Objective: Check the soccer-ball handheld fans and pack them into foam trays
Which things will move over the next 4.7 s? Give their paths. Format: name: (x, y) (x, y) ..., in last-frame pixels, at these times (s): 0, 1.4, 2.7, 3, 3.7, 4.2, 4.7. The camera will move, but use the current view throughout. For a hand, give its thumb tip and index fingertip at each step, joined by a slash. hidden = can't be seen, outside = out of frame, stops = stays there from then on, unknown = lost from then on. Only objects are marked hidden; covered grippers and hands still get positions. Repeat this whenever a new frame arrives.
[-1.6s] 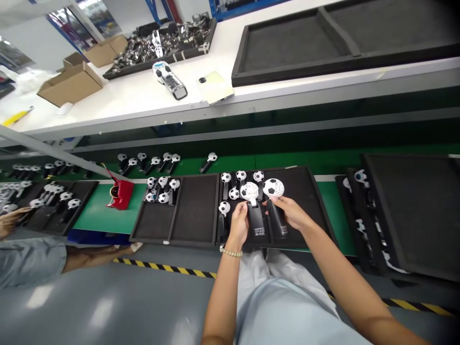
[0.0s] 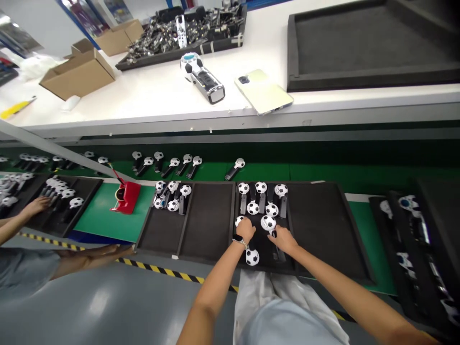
soccer-ball handheld fan: (251, 249) (250, 238) stops
soccer-ball handheld fan: (195, 166) (201, 162) (312, 270) (308, 263) (291, 255) (285, 252) (280, 248)
soccer-ball handheld fan: (236, 169) hidden outside outside (386, 291) (310, 239) (297, 236)
left hand: (257, 226)/(253, 222) (203, 168)/(209, 169) (274, 243)/(287, 232) (301, 254)/(293, 239) unknown

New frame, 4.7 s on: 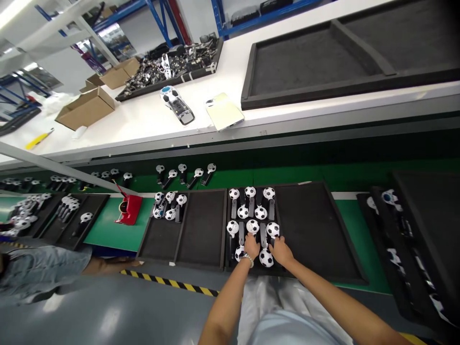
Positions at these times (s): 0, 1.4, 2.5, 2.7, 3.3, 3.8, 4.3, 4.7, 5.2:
soccer-ball handheld fan: (183, 172) (185, 174) (254, 194) (273, 199) (284, 201) (281, 194) stops
soccer-ball handheld fan: (209, 172) (206, 167) (275, 186) (301, 192) (313, 218) (294, 201) (292, 208) (295, 209) (293, 204)
soccer-ball handheld fan: hidden hidden (190, 174) (190, 174) (190, 174) (190, 174) (190, 174) (193, 175) (215, 172)
soccer-ball handheld fan: hidden hidden (203, 169) (203, 169) (203, 169) (203, 169) (203, 169) (200, 172) (213, 164)
left hand: (261, 237)/(259, 232) (197, 184)/(193, 182) (254, 202)/(254, 196) (266, 204)/(276, 199) (293, 212)/(285, 204) (286, 202)/(278, 199) (213, 177)/(204, 180) (204, 180)/(199, 179) (215, 176)/(218, 175)
right hand: (270, 244)/(274, 240) (206, 182)/(218, 173) (284, 190)/(269, 201) (304, 193)/(288, 205) (328, 231)/(316, 220) (293, 192)/(286, 192) (296, 198)/(295, 195) (297, 200)/(297, 199) (241, 184)/(243, 188)

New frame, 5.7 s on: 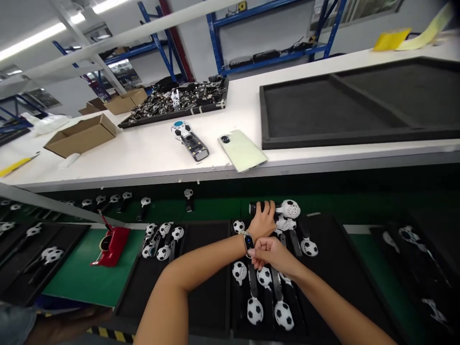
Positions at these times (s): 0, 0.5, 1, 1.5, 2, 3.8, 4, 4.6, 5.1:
soccer-ball handheld fan: (277, 223) (334, 229) (369, 267) (409, 288) (394, 276) (321, 224) (321, 227) hidden hidden
soccer-ball handheld fan: (277, 208) (374, 231) outside outside outside (372, 248) (353, 238) hidden hidden
left hand: (273, 219)/(270, 214) (353, 263)/(335, 251) (389, 306)/(362, 270) (411, 308)/(385, 273) (396, 298)/(386, 287) (334, 225)/(325, 221) (339, 245)/(324, 228) (230, 245)/(229, 240) (185, 218)/(178, 215)
right hand: (249, 253)/(256, 257) (370, 240)/(363, 250) (456, 249)/(435, 239) (447, 260)/(433, 276) (408, 245)/(389, 249) (365, 252)/(364, 243) (362, 242)/(349, 235) (301, 222)/(295, 215) (218, 210)/(227, 207)

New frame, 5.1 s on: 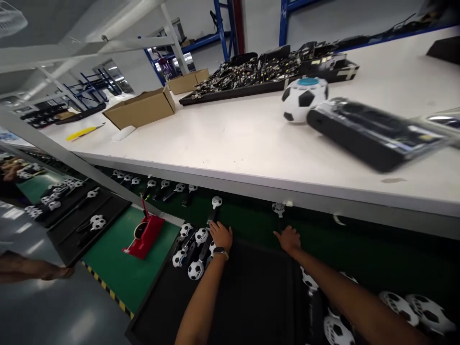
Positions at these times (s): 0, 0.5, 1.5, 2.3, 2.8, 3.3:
soccer-ball handheld fan: (214, 209) (239, 211) hidden hidden hidden hidden
soccer-ball handheld fan: (279, 211) (333, 253) hidden hidden hidden hidden
left hand: (228, 227)/(220, 220) (237, 214)/(240, 216) unknown
right hand: (273, 229)/(285, 228) (333, 275)/(317, 252) unknown

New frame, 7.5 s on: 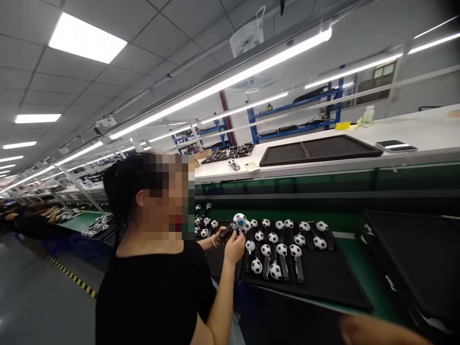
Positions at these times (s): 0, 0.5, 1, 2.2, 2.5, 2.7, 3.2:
light green smartphone: (252, 166) (250, 167) (285, 237) outside outside outside outside

